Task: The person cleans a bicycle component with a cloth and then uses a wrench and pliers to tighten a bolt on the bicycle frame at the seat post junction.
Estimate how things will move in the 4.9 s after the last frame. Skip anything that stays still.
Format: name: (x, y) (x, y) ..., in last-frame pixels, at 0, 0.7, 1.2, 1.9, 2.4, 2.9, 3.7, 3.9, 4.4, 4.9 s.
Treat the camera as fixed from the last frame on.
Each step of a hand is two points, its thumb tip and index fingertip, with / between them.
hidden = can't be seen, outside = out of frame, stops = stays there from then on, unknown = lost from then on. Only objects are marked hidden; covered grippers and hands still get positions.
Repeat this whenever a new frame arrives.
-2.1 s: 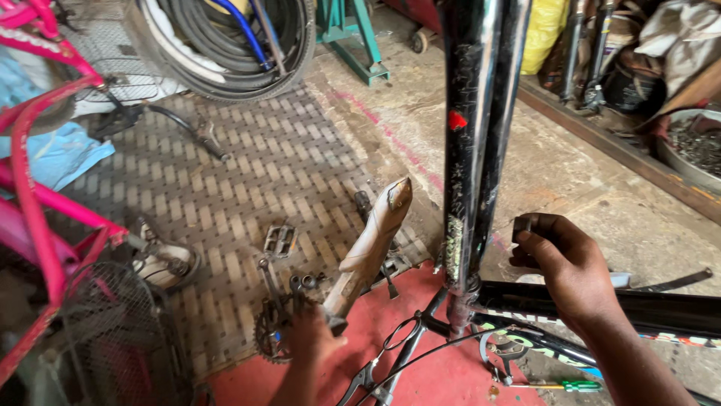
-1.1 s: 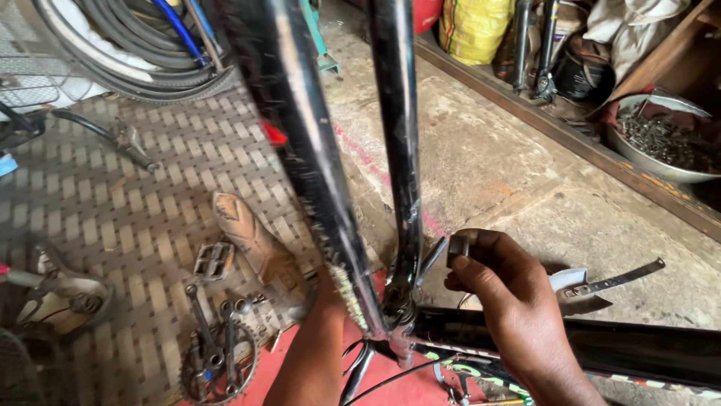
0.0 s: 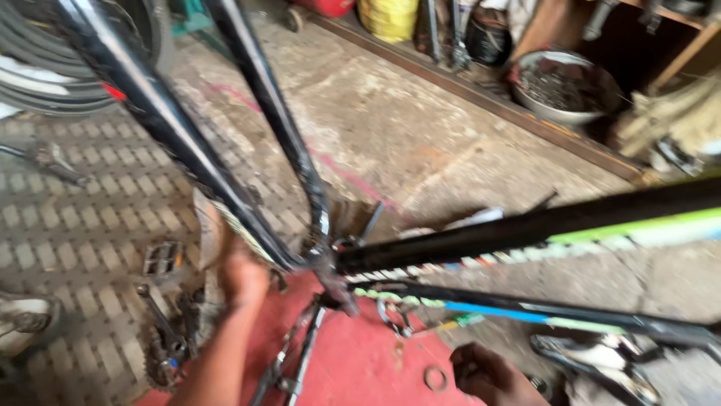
Y-shaped metal bracket: hidden (349, 273) outside outside outside outside outside outside outside outside
small dark metal bearing cup: (462, 361) (489, 354) outside outside outside outside outside outside hidden hidden
left hand: (262, 255)/(257, 242) (331, 265)/(328, 248) outside outside outside outside unknown
right hand: (461, 375)/(457, 352) (478, 346)/(477, 337) outside outside outside outside unknown

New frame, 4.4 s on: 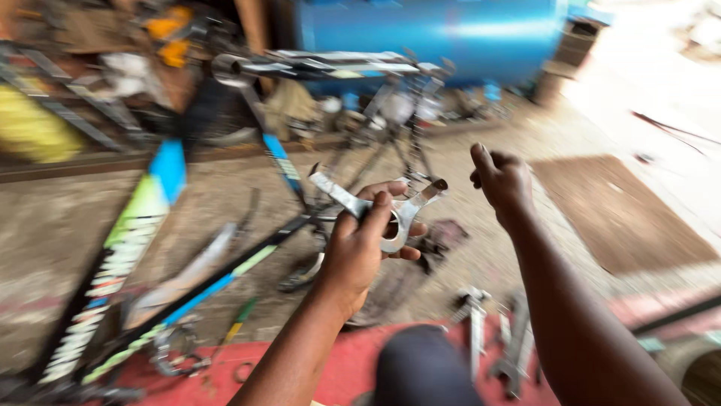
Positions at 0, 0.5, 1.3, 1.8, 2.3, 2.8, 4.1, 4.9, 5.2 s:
Y-shaped metal bracket: (389, 220) (519, 220) (464, 222) (434, 254) (384, 250) (327, 165) (191, 166) (152, 189) (132, 193)
red-handled pliers: hidden hidden (502, 239) (496, 234) (490, 165) (441, 143) (289, 141) (289, 158) (287, 187)
left hand: (382, 196)/(401, 191) (533, 217)/(537, 222) (481, 215)/(487, 214) (451, 243)/(454, 245) (404, 251)/(391, 239) (356, 165)/(340, 152) (217, 165)/(207, 97) (192, 198)/(204, 116) (162, 217)/(189, 134)
right hand: (477, 151)/(478, 176) (512, 333)/(526, 334) (541, 339)/(553, 345) (511, 318)/(518, 322) (513, 218)/(507, 213) (431, 182)/(431, 165) (294, 187)/(295, 166) (304, 217)/(297, 192) (311, 247)/(315, 228)

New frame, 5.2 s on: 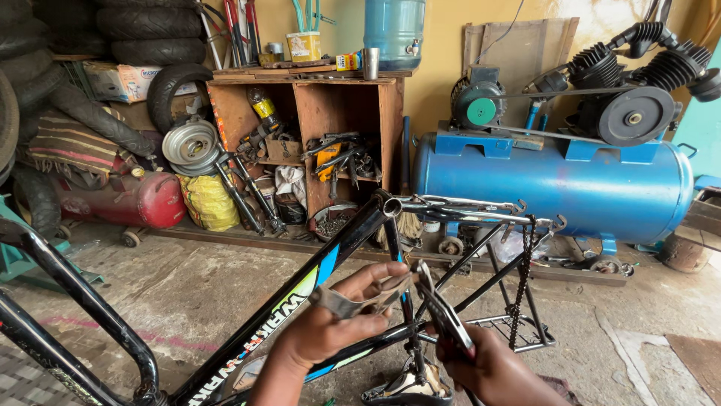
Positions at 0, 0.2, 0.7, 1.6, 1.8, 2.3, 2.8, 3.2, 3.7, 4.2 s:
Y-shaped metal bracket: (366, 302) (364, 304) (361, 305) (355, 277) (360, 271) (365, 279) (372, 271) (367, 266) (374, 261) (370, 257)
red-handled pliers: (442, 314) (435, 326) (429, 322) (433, 309) (431, 313) (429, 309) (438, 309) (429, 312) (429, 301) (435, 301)
left hand: (384, 323)/(400, 271) (380, 325)/(401, 282) (377, 318)/(392, 272) (376, 269)/(372, 277) (376, 262)/(373, 274) (384, 272)/(376, 278) (389, 272)/(391, 273) (359, 266)/(379, 258) (367, 261)/(381, 261) (366, 259)/(384, 265)
right hand: (444, 367)/(446, 350) (438, 380)/(435, 360) (433, 360)/(421, 343) (424, 353)/(420, 329) (423, 347)/(415, 339) (420, 351)/(415, 338) (416, 358)/(415, 328) (402, 349)/(406, 321) (416, 336)/(413, 314) (413, 354)/(409, 323)

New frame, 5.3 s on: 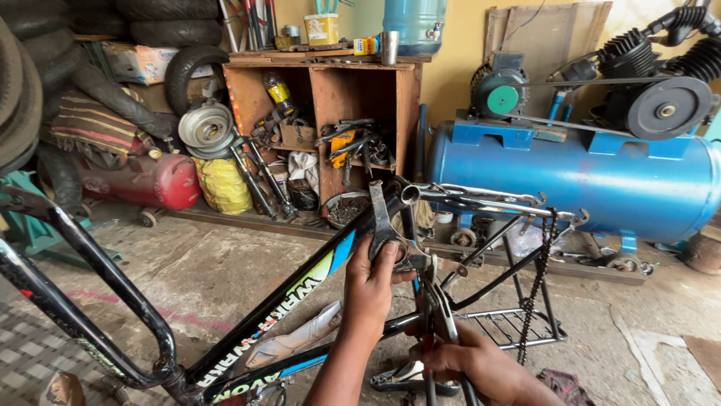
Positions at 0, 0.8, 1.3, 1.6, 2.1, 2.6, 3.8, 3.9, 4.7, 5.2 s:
Y-shaped metal bracket: (390, 242) (380, 256) (361, 238) (368, 246) (339, 247) (343, 256) (376, 257) (370, 261) (405, 319) (420, 306)
red-handled pliers: (437, 314) (434, 303) (553, 263) (596, 250) (449, 289) (451, 293) (472, 293) (480, 301) (487, 342) (490, 363)
left hand: (394, 243)/(400, 238) (397, 253)/(398, 250) (359, 232)/(368, 229) (364, 236)/(365, 218) (341, 241)/(344, 227) (355, 251)/(361, 248) (387, 252)/(390, 237) (377, 253)/(380, 244) (410, 301)/(417, 296) (400, 278)/(420, 290)
right hand: (431, 356)/(412, 329) (423, 353)/(420, 300) (541, 278)/(555, 295) (600, 187)/(583, 211) (449, 321)/(443, 303) (462, 308)/(429, 298) (484, 277)/(458, 291) (491, 286)/(468, 295) (493, 405)/outside (482, 392)/(496, 389)

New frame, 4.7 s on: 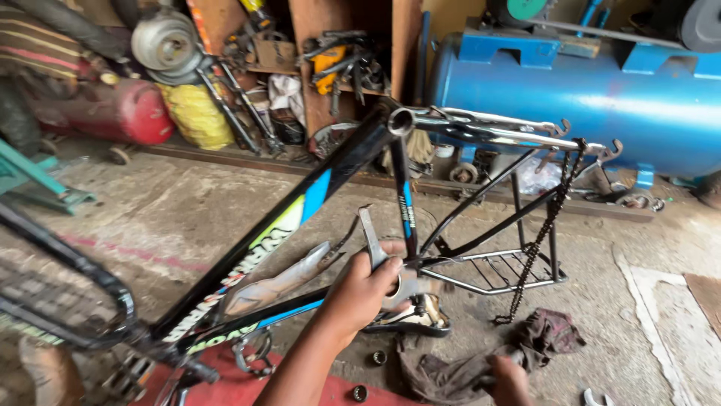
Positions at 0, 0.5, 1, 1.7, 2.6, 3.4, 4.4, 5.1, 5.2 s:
Y-shaped metal bracket: (390, 280) (409, 262) (390, 243) (383, 227) (369, 169) (381, 193) (372, 223) (364, 183) (357, 188)
red-handled pliers: (500, 309) (504, 326) stops
dirty brown cloth: (496, 359) (496, 359) (496, 359) (594, 266) (437, 197) (413, 265) (413, 252) (557, 222) (623, 214)
left hand: (397, 259)/(406, 251) (384, 229)/(410, 241) (357, 209)/(395, 212) (336, 186)/(364, 170) (360, 180)/(373, 137) (358, 187)/(382, 138) (332, 181)/(341, 151) (276, 177)/(320, 144) (258, 185)/(315, 146)
right hand: (485, 349)/(483, 352) (474, 333)/(488, 329) (477, 314)/(487, 312) (609, 250)/(611, 242) (397, 284)/(413, 199) (412, 236)/(432, 194) (415, 264)/(419, 207) (579, 220)/(656, 157) (607, 205)/(710, 149)

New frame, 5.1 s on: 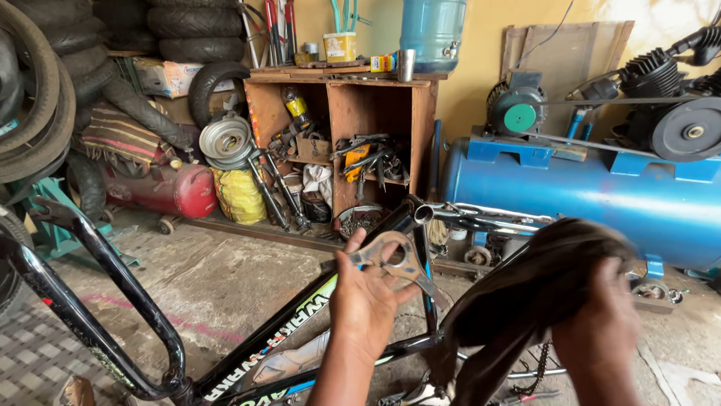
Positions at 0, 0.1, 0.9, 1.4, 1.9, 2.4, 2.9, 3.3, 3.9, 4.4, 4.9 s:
Y-shaped metal bracket: (392, 257) (387, 260) (388, 260) (385, 272) (372, 274) (392, 257) (394, 295) (408, 266) (411, 286) (418, 278) (406, 288)
dirty brown cloth: (530, 293) (567, 287) (416, 313) (406, 326) (402, 323) (417, 317) (448, 330) (427, 332) (437, 361) (449, 351) (433, 366)
left hand: (335, 249)/(362, 229) (322, 254)/(359, 230) (374, 252)/(409, 243) (363, 251)/(393, 232) (346, 246)/(378, 235) (369, 247)/(402, 240) (356, 245)/(386, 240) (392, 255)/(421, 255) (400, 269)/(426, 262) (419, 281)/(441, 281) (384, 269)/(415, 269)
right hand: (553, 295)/(599, 251) (567, 284)/(627, 247) (408, 334)/(412, 284) (402, 364)/(394, 318) (393, 376)/(386, 321) (403, 348)/(401, 296) (493, 292)/(478, 264) (423, 316)/(427, 290) (443, 313)/(446, 310) (441, 314)/(449, 310) (433, 326)/(437, 320)

